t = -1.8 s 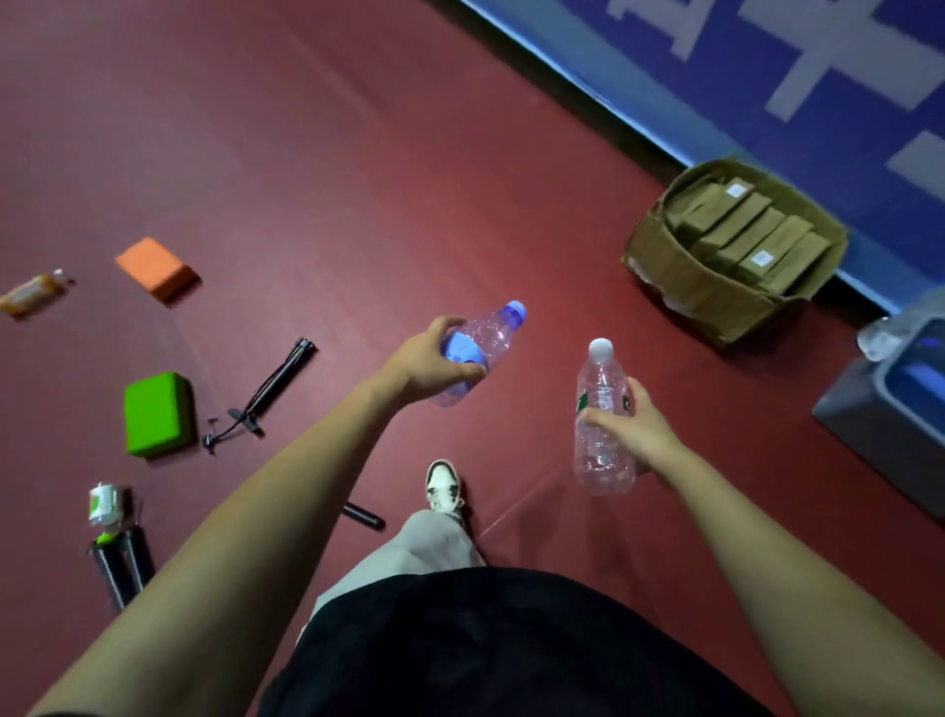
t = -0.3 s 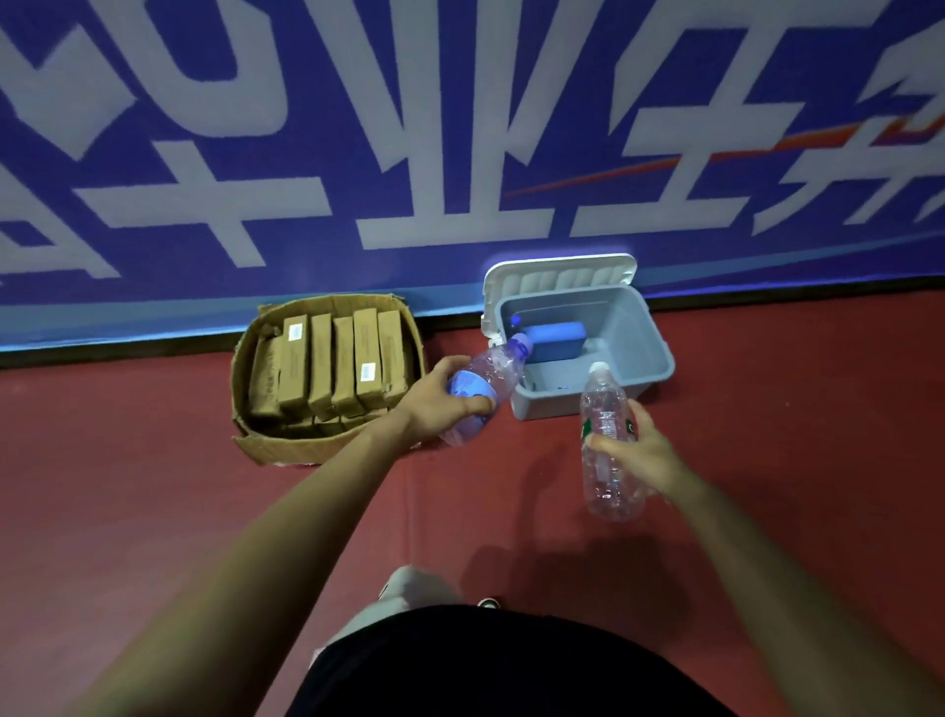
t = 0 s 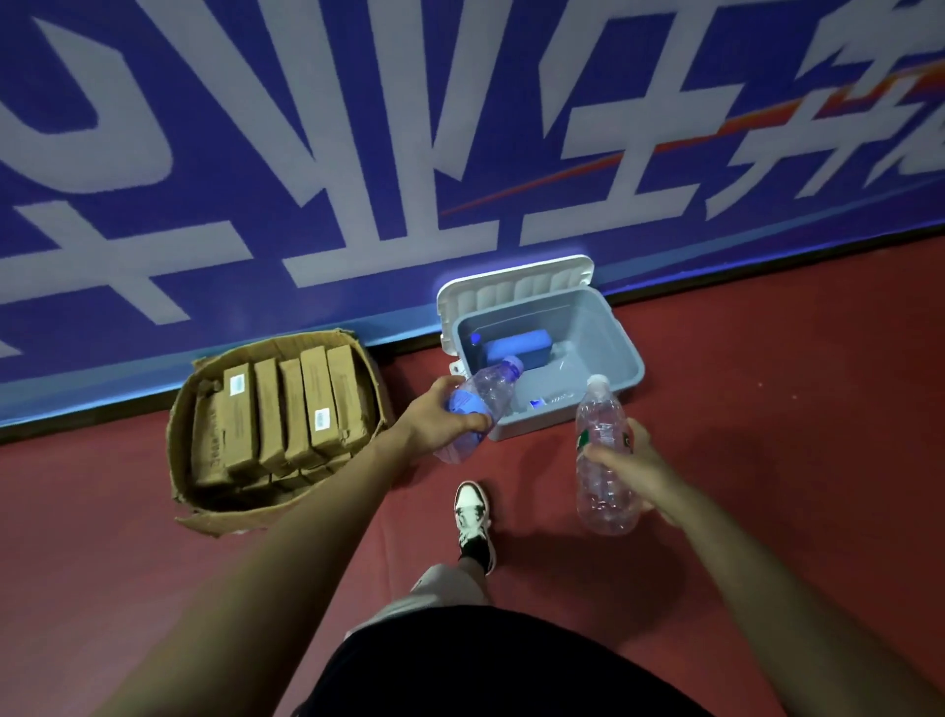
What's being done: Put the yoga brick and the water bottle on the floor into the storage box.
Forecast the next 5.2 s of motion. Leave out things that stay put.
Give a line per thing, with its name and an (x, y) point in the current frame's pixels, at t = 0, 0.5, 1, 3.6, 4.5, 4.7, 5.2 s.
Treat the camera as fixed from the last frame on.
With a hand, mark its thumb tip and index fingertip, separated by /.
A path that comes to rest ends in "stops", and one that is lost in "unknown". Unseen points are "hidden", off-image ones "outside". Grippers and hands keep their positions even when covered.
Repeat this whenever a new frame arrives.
clear bottle with blue label and purple cap: (475, 405) (519, 288) (528, 284) hidden hidden hidden hidden
clear water bottle with green label and white cap: (604, 455) (632, 400) (613, 379) (563, 359) stops
left hand: (497, 424)/(468, 385) (537, 277)/(512, 284) (545, 278)/(518, 279) (624, 406)/(628, 415) outside outside outside
right hand: (581, 451)/(613, 422) (608, 324)/(632, 320) (599, 281)/(619, 293) (708, 469)/(706, 481) outside outside outside

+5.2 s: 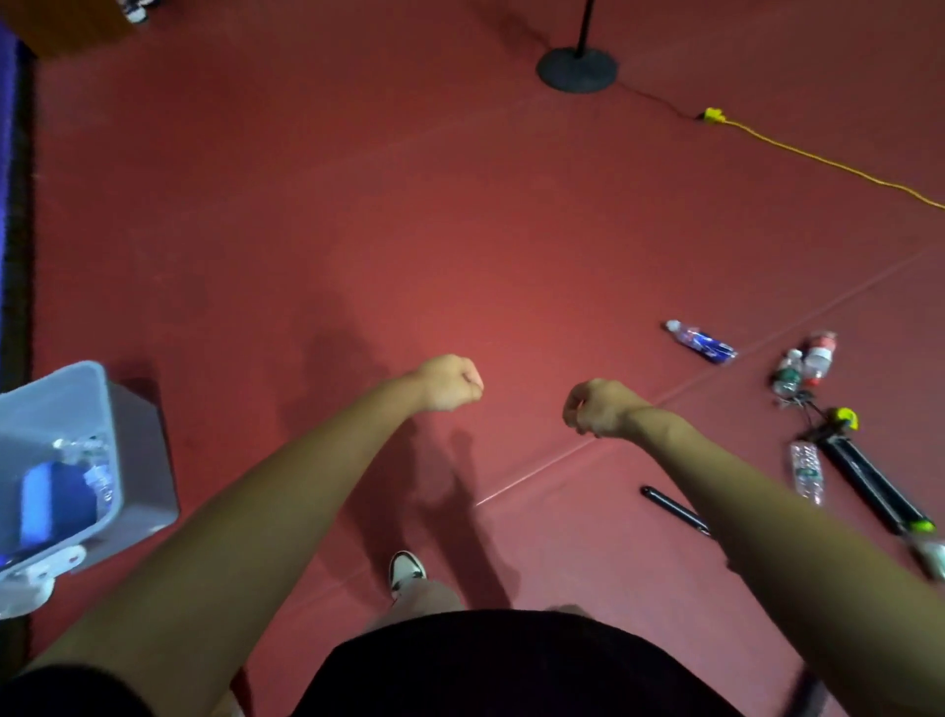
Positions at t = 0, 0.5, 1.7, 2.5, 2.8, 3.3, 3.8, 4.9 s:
water bottle with red label and red cap: (818, 358) (818, 358) (818, 358) (818, 358) (820, 354) (802, 354) (888, 372) outside
yellow tape measure: (845, 420) (845, 420) (845, 420) (845, 420) (842, 416) (842, 418) (937, 434) outside
left hand: (480, 397)/(482, 399) (761, 421)/(776, 427) outside (885, 364)/(888, 366) (849, 368)/(831, 356) (820, 380)/(817, 355) (911, 383)/(901, 361) outside
right hand: (573, 417)/(563, 423) (869, 489)/(858, 494) outside (920, 430)/(918, 435) (854, 412)/(866, 417) (838, 407)/(845, 413) outside outside

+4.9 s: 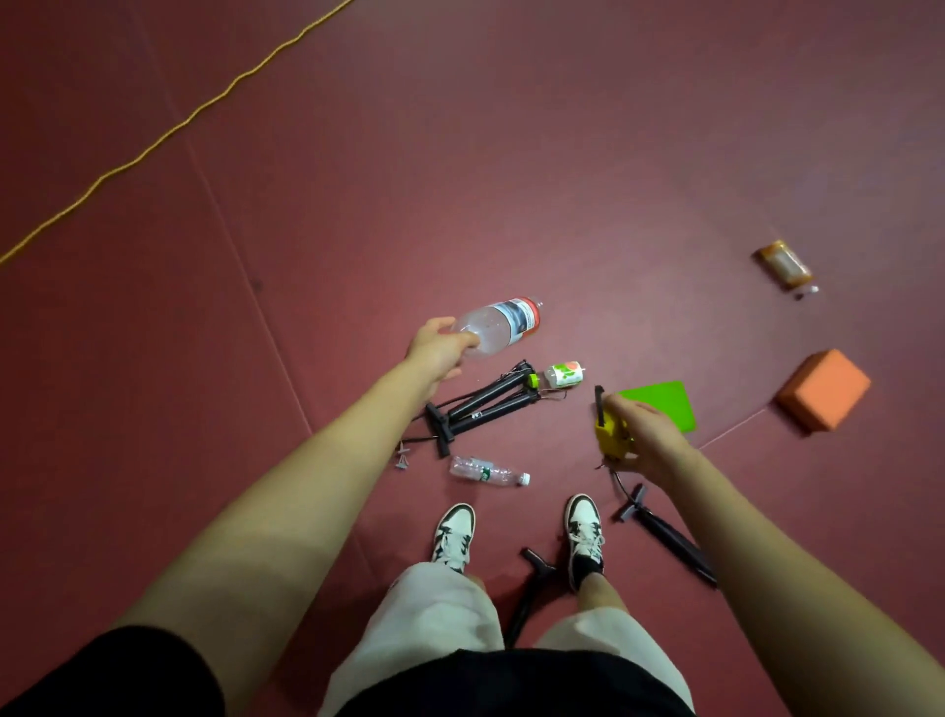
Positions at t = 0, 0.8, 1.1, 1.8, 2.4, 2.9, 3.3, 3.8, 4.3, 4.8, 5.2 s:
water bottle with red label and red cap: (495, 325) (686, 447) (773, 625) outside outside outside outside outside outside outside outside
yellow tape measure: (610, 433) (725, 611) outside outside outside outside outside outside outside outside outside
left hand: (476, 337)/(456, 318) (685, 474)/(687, 432) outside/(820, 674) outside unknown
right hand: (596, 402)/(601, 409) (761, 619)/(763, 623) outside outside unknown

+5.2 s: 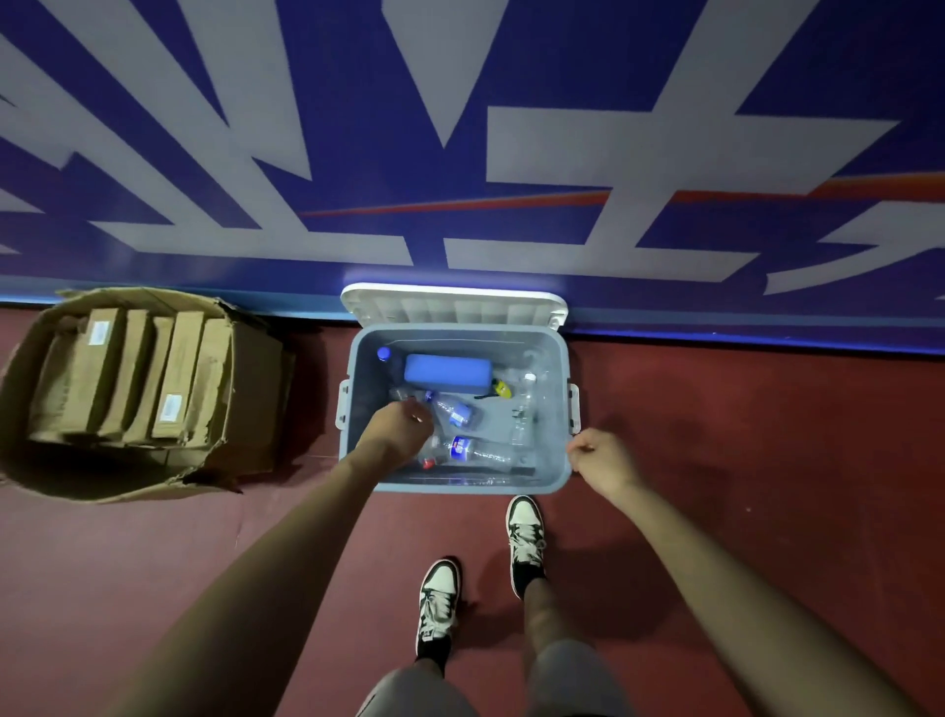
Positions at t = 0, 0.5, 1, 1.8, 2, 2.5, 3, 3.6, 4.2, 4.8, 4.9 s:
left hand: (417, 422)/(419, 440) (357, 463)/(363, 484) (294, 585)/(299, 605) outside outside outside outside unknown
right hand: (574, 456)/(560, 460) (507, 513)/(495, 521) (461, 612)/(452, 611) outside outside outside outside outside outside outside outside

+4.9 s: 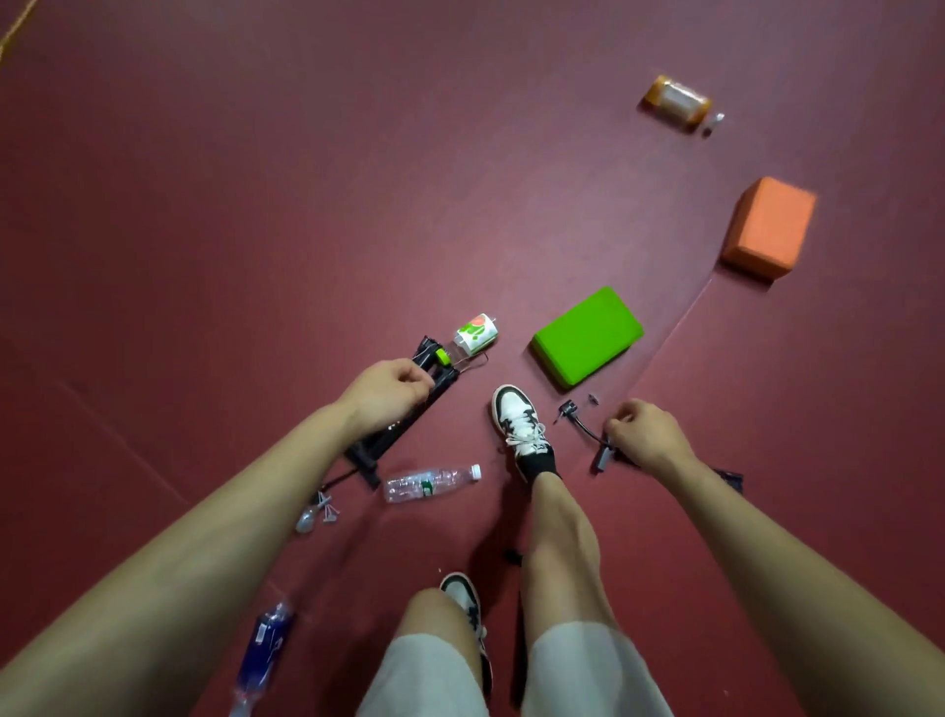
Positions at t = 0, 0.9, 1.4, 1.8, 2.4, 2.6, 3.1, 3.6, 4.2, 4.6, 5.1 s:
juice bottle with white-green label and lime cap: (471, 339) (476, 335) (474, 332) (470, 342) (395, 453) (395, 513) (542, 637) outside hidden hidden hidden
green yoga brick: (586, 337) (595, 338) (588, 342) (594, 342) (652, 391) (679, 428) (762, 600) outside outside outside outside
left hand: (421, 386)/(432, 386) (486, 356)/(473, 317) (484, 348)/(468, 312) (477, 366)/(461, 315) (416, 506)/(388, 399) (418, 556)/(380, 446) (582, 702)/(534, 548) outside unknown
right hand: (613, 424)/(608, 427) (569, 348)/(601, 364) (569, 348)/(592, 353) (577, 358)/(597, 358) (630, 483)/(665, 463) (672, 557)/(713, 525) outside outside unknown

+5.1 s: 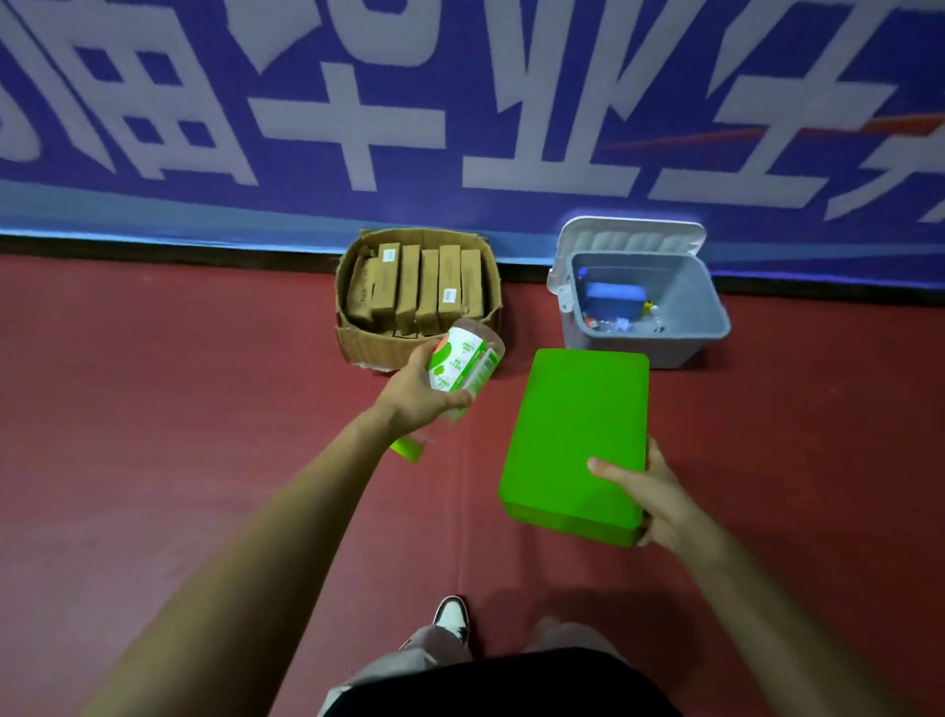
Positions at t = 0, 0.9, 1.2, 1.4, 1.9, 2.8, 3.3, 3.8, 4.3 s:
juice bottle with white-green label and lime cap: (453, 377) (641, 238) (642, 219) (644, 221) (646, 244) (643, 259) (643, 259) hidden hidden
green yoga brick: (579, 444) (711, 358) (716, 339) (717, 338) (702, 328) (628, 321) stops
left hand: (471, 396)/(443, 343) (655, 245)/(632, 226) (657, 214)/(632, 218) (661, 206)/(629, 224) (661, 237)/(632, 243) (680, 198)/(679, 208) (718, 183)/(710, 194) (739, 220)/(738, 229) (723, 241)/(721, 255)
right hand: (585, 465)/(611, 433) (762, 297)/(778, 297) (756, 273)/(769, 277) (749, 261)/(758, 265) (728, 254)/(747, 258) (745, 223)/(738, 231) (769, 208)/(762, 216) (794, 241)/(784, 251) (774, 283)/(764, 298)

